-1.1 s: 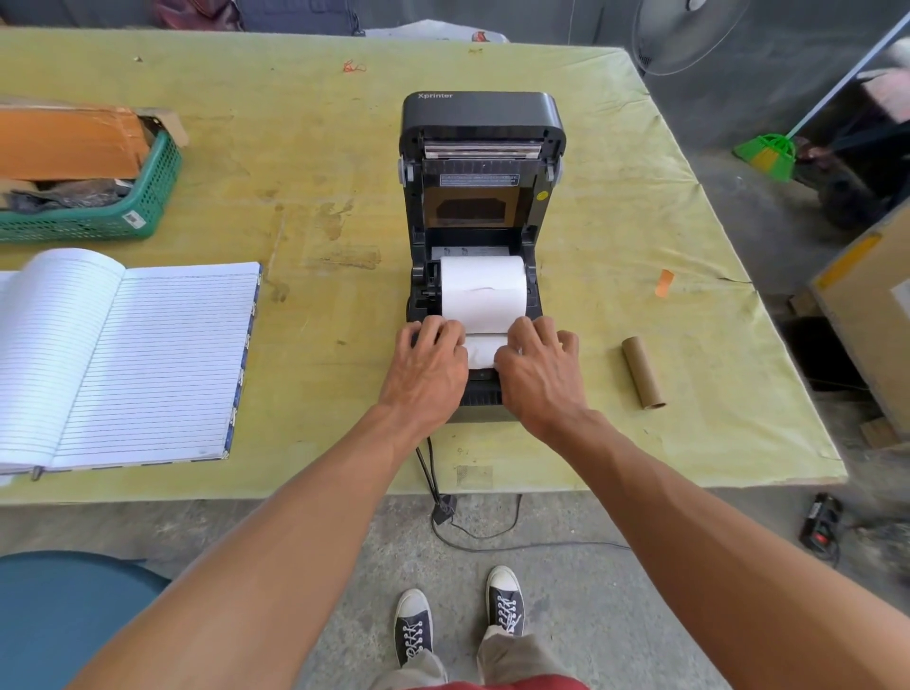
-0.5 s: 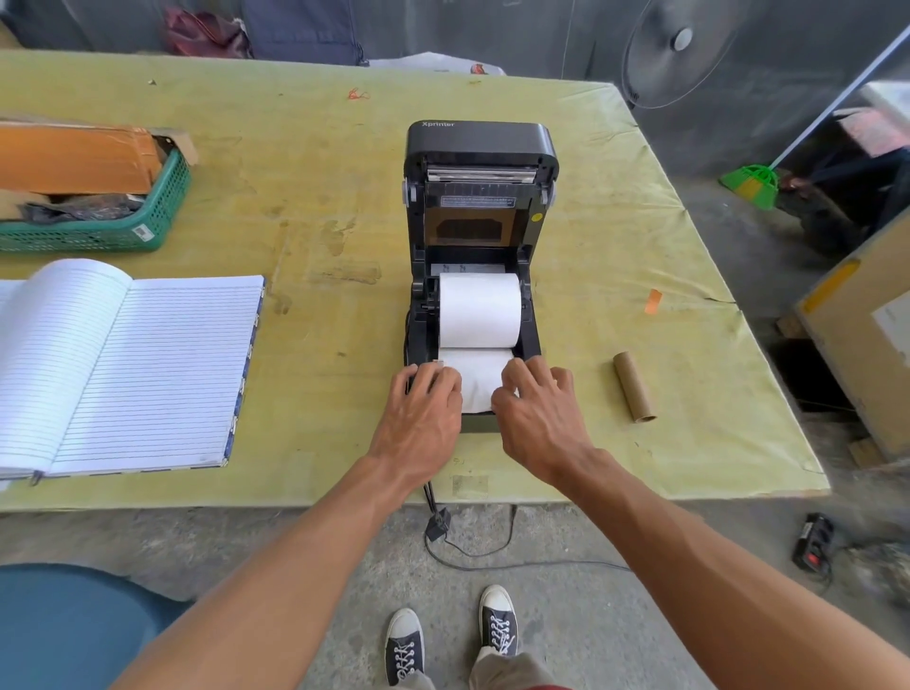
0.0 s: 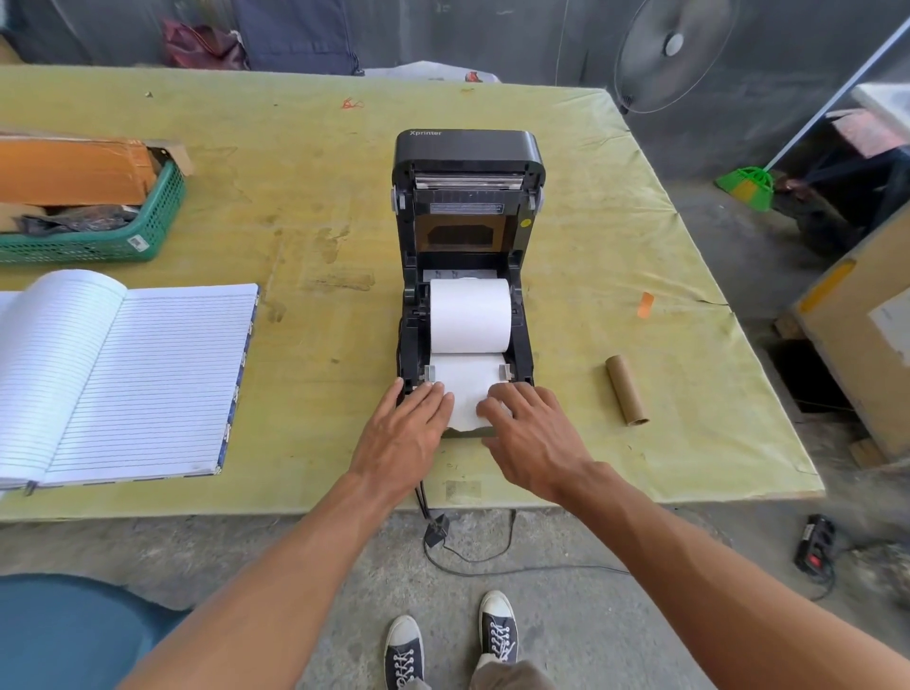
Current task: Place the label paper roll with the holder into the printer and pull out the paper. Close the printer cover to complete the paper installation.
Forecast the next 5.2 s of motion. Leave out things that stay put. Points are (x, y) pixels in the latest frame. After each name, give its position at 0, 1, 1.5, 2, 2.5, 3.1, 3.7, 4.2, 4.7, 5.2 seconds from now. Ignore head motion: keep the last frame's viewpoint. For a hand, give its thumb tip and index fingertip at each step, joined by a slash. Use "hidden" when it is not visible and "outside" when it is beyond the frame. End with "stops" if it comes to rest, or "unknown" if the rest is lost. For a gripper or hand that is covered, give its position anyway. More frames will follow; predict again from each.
white label paper roll: (471, 322) (469, 322) (468, 322) (468, 321) (468, 321) (468, 318) (469, 320) (462, 325) (464, 316) (473, 467)
left hand: (420, 430)/(440, 396) (430, 441)/(454, 397) (421, 442)/(456, 400) (426, 460)/(453, 413) (437, 466)/(455, 423) (452, 395)/(432, 433) (443, 437)/(449, 421) (432, 423)/(450, 411) (427, 273)/(440, 272) (416, 131)/(402, 158)
right hand: (491, 436)/(486, 409) (493, 450)/(491, 416) (504, 459)/(489, 412) (500, 462)/(488, 418) (487, 464)/(474, 424) (486, 397)/(482, 396) (491, 452)/(498, 421) (499, 420)/(486, 402) (522, 332)/(499, 332) (536, 130)/(533, 166)

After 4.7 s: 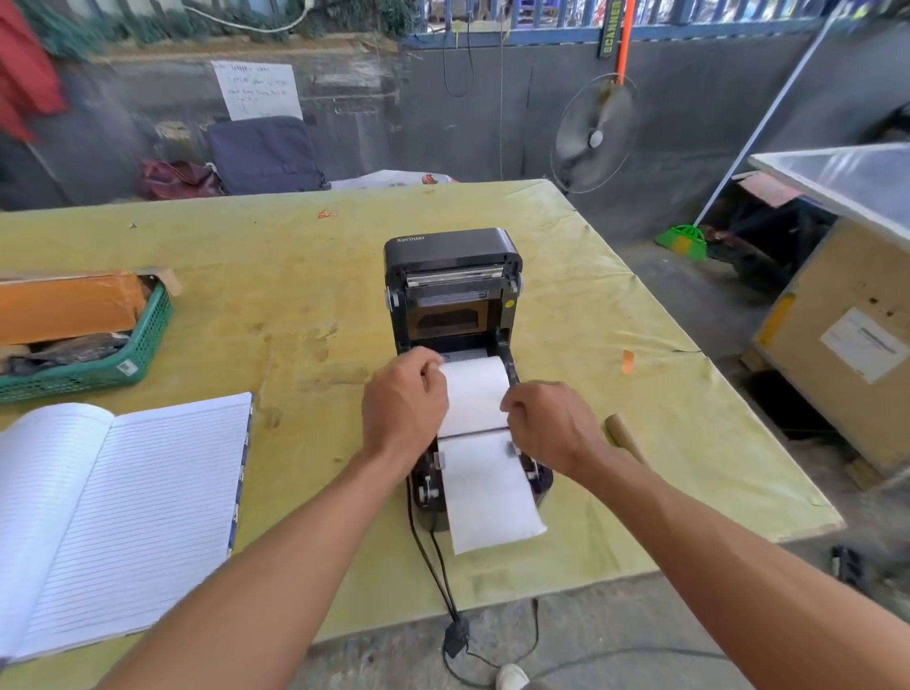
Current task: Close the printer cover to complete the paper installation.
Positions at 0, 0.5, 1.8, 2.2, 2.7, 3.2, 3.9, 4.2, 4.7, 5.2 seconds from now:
white label paper roll: (473, 401) (508, 557) (508, 557) (508, 557) (508, 557) (508, 557) hidden hidden hidden hidden
black label printer's hinged cover: (454, 286) (452, 284) (474, 411) stops
left hand: (429, 364)/(440, 361) (403, 241)/(390, 263) (422, 459)/(423, 506) (430, 468)/(411, 496) (431, 468)/(415, 496) (428, 467)/(415, 495) (430, 464)/(414, 493) (431, 466)/(418, 494) (430, 463)/(418, 495) (435, 475)/(416, 484)
right hand: (525, 407)/(502, 409) (509, 229)/(508, 256) (550, 433)/(562, 477) (539, 446)/(554, 473) stops

